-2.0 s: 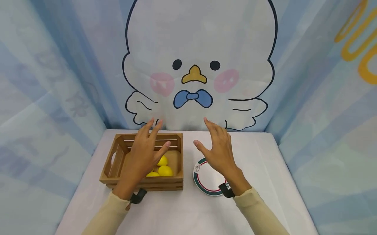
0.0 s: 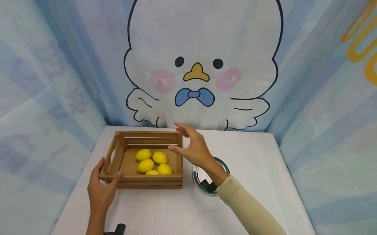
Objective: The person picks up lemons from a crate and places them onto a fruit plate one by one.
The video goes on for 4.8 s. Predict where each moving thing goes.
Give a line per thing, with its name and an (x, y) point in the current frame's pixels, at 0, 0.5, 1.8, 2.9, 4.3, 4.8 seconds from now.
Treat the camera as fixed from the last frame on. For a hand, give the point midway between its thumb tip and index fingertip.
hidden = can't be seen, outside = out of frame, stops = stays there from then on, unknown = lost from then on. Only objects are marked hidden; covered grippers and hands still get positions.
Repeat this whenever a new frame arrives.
right hand: (172, 135) (158, 138) (140, 144) (138, 150) (140, 152) (139, 153)

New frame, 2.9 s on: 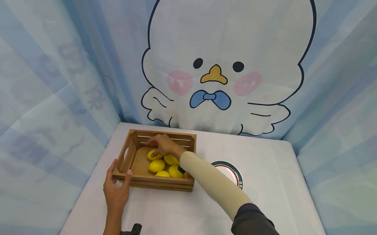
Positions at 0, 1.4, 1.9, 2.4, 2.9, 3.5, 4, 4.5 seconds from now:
yellow lemon: (155, 155) (154, 154) (152, 154) (149, 152) (145, 147) (146, 140) (157, 135) (173, 135)
right hand: (151, 150) (152, 152) (152, 153) (148, 150) (145, 146) (146, 139) (157, 134) (173, 133)

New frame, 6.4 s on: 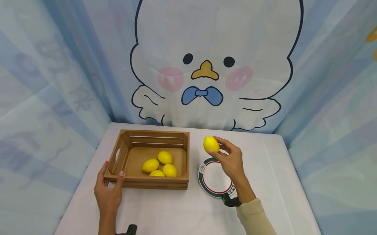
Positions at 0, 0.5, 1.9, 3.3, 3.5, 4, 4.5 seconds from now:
yellow lemon: (211, 146) (214, 153) (214, 165) (210, 165) (209, 168) stops
right hand: (212, 144) (215, 151) (214, 164) (212, 162) (212, 161) (212, 158) (207, 149)

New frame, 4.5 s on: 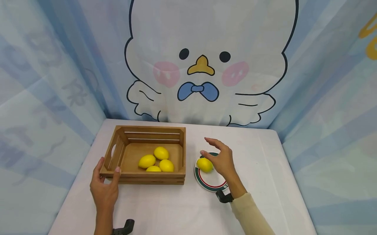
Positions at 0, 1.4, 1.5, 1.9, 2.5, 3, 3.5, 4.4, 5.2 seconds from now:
right hand: (204, 144) (177, 135) (176, 135) (169, 136) (160, 137) (156, 140) (154, 143) (154, 145) (157, 148)

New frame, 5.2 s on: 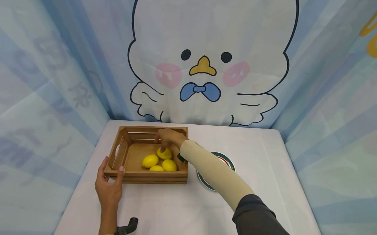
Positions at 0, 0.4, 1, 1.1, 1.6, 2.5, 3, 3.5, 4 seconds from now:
yellow lemon: (164, 153) (164, 153) (164, 153) (164, 153) (163, 154) (158, 149) (155, 144) (156, 141) (161, 137)
right hand: (160, 147) (158, 148) (161, 149) (161, 149) (161, 153) (156, 149) (154, 144) (155, 141) (159, 137)

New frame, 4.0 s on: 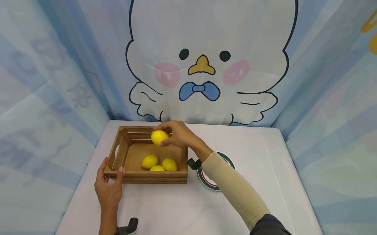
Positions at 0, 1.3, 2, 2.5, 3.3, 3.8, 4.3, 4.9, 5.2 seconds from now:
yellow lemon: (160, 137) (184, 133) (202, 136) (210, 140) (217, 144) (220, 148) (220, 152) (220, 155) (220, 157)
right hand: (158, 137) (183, 131) (202, 134) (210, 138) (217, 142) (220, 145) (221, 149) (220, 152) (221, 153)

